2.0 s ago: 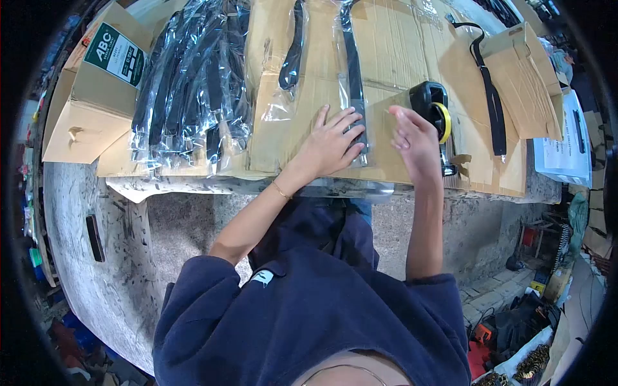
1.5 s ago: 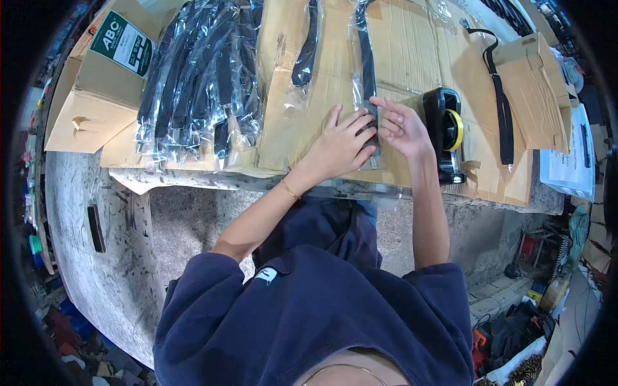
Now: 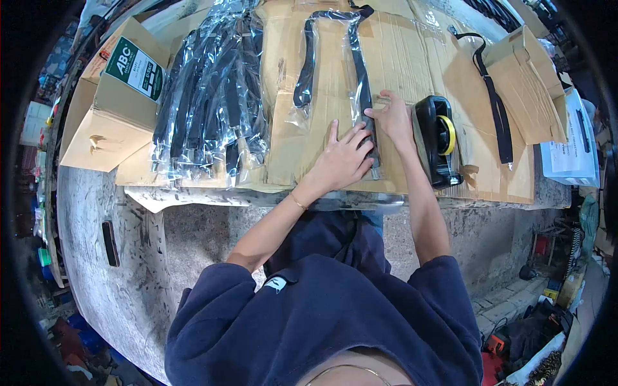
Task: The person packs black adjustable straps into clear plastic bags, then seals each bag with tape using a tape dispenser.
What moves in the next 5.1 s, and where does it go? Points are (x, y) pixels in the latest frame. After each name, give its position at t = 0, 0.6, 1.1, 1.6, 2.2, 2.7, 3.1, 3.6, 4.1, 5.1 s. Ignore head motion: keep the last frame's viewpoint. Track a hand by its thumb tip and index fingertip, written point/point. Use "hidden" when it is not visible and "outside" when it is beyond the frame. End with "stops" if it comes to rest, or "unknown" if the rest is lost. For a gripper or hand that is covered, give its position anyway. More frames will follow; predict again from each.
black Y-shaped strap in clear plastic sleeves: (355, 50) (309, 59) (306, 62) (313, 70) (318, 51) (311, 66) (303, 76) (304, 75) (322, 75) (322, 79)
left hand: (370, 160)/(370, 144) (309, 108)/(283, 88) (307, 130)/(299, 126) (309, 58)/(286, 56) (337, 84)/(324, 54) (316, 159)/(302, 120) (283, 192)/(268, 157) (278, 174)/(264, 158) (308, 171)/(300, 158) (312, 178)/(327, 159)
right hand: (368, 112)/(384, 95) (313, 98)/(315, 94) (309, 79)/(306, 81) (318, 68)/(318, 72) (332, 40)/(332, 30) (331, 44)/(326, 33) (330, 44)/(325, 34) (285, 115)/(284, 111) (311, 111)/(311, 105) (303, 122)/(300, 103)

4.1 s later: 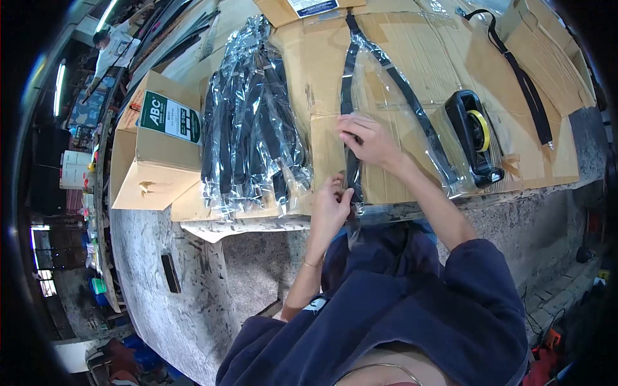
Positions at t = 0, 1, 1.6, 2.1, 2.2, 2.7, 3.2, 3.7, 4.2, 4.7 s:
black Y-shaped strap in clear plastic sleeves: (347, 95) (347, 100) (344, 123) (345, 115) (344, 117) (347, 104) (348, 106) (347, 109) (346, 124) (346, 120)
left hand: (352, 191)/(342, 179) (357, 197)/(368, 176) (350, 199)/(362, 177) (357, 185)/(357, 154) (358, 188)/(357, 154) (374, 139)/(365, 109) (376, 141)/(366, 111) (375, 159)/(373, 121) unknown
right hand: (344, 133)/(342, 127) (339, 144)/(333, 126) (361, 238)/(353, 236) (356, 241)/(355, 237) (357, 242)/(352, 237) (352, 248)/(343, 241) (351, 243)/(337, 233) (346, 259)/(341, 244) (346, 259)/(340, 248) (354, 176)/(351, 173)

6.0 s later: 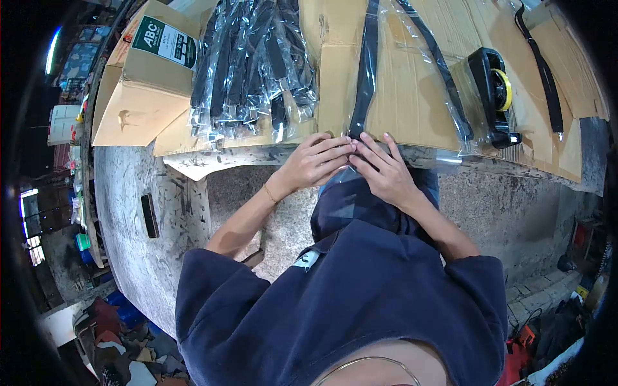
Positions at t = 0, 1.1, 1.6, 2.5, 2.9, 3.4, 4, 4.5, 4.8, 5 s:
black Y-shaped strap in clear plastic sleeves: (369, 50) (368, 46) (366, 46) (367, 40) (368, 29) (365, 44) (365, 44) (364, 50) (364, 46) (364, 45)
left hand: (341, 166)/(349, 155) (340, 173)/(370, 133) (341, 172)/(366, 130) (327, 172)/(365, 151) (389, 69)/(378, 41) (366, 128)/(361, 93) (356, 130)/(361, 100) (355, 128)/(359, 101) (329, 135)/(322, 116) (334, 145)/(327, 126)
right hand: (364, 169)/(356, 158) (345, 197)/(341, 187) (360, 115)/(359, 110) (386, 28)/(384, 19) outside (367, 5)/outside (374, 32)/(376, 32) (338, 161)/(333, 162) (345, 148)/(340, 147) (347, 148)/(341, 150)

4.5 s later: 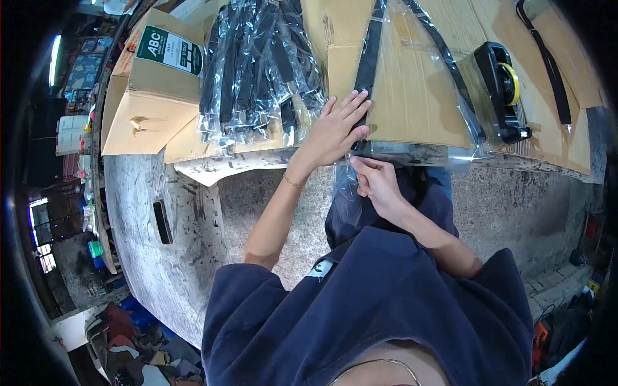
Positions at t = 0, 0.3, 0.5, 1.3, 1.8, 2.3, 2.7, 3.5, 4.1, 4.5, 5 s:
left hand: (365, 129)/(368, 102) (340, 137)/(332, 118) (346, 147)/(338, 128) (351, 154)/(342, 144) (347, 155)/(342, 157) (347, 191)/(345, 183) (326, 236)/(337, 202) (365, 151)/(379, 136) (370, 145)/(385, 124) (370, 147)/(387, 125) unknown
right hand: (350, 163)/(345, 164) (356, 150)/(351, 149) (358, 149)/(353, 151) (366, 97)/(375, 74) (349, 98)/(345, 78) (349, 101)/(340, 76) (349, 101)/(342, 79) (347, 96)/(338, 74) (387, 160)/(366, 154) (362, 180)/(358, 171) (366, 176)/(361, 166)

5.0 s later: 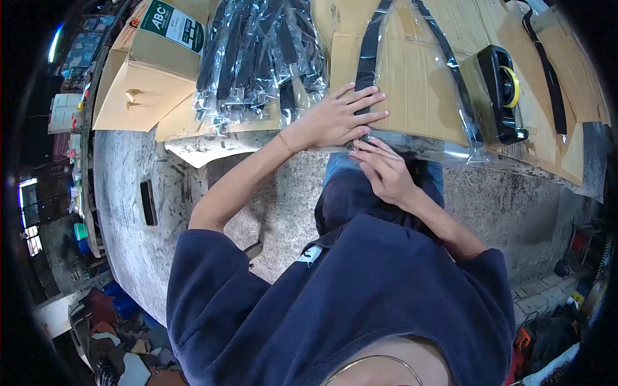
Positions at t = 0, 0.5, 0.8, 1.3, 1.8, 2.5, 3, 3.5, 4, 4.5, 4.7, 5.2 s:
black Y-shaped strap in clear plastic sleeves: (370, 43) (370, 41) (371, 39) (377, 38) (380, 37) (387, 29) (385, 31) (384, 33) (373, 48) (372, 37) stops
right hand: (362, 162)/(358, 151) (376, 109)/(372, 107) (378, 102)/(375, 103) (377, 104)/(376, 104) (399, 113)/(406, 101) (519, 123)/(517, 127) (528, 142)/(525, 137) (516, 158)/(520, 126) (440, 103)/(439, 100) (369, 81)/(371, 87) (367, 83)/(369, 86) (368, 82)/(375, 69)

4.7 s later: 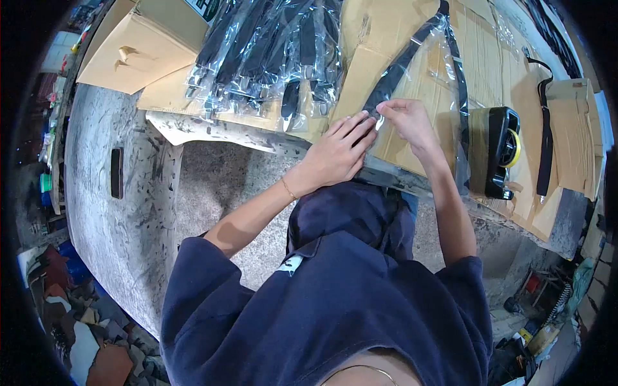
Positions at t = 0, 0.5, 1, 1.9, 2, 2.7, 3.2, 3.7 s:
black Y-shaped strap in clear plastic sleeves: (400, 66) (401, 64) (405, 61) (418, 66) (418, 64) (417, 64) (421, 50) (485, 21)
left hand: (362, 154)/(374, 133) (362, 155)/(375, 133) (363, 154)/(376, 132) (375, 151)/(382, 132) (377, 142)/(383, 126) (390, 118)/(377, 89) (398, 120)/(384, 85) unknown
right hand: (379, 108)/(379, 110) (380, 108)/(390, 96) (378, 102)/(395, 89) (451, 200)/(464, 197) (459, 210)/(469, 208) (476, 211)/(481, 208) (434, 6)/(445, 10) unknown

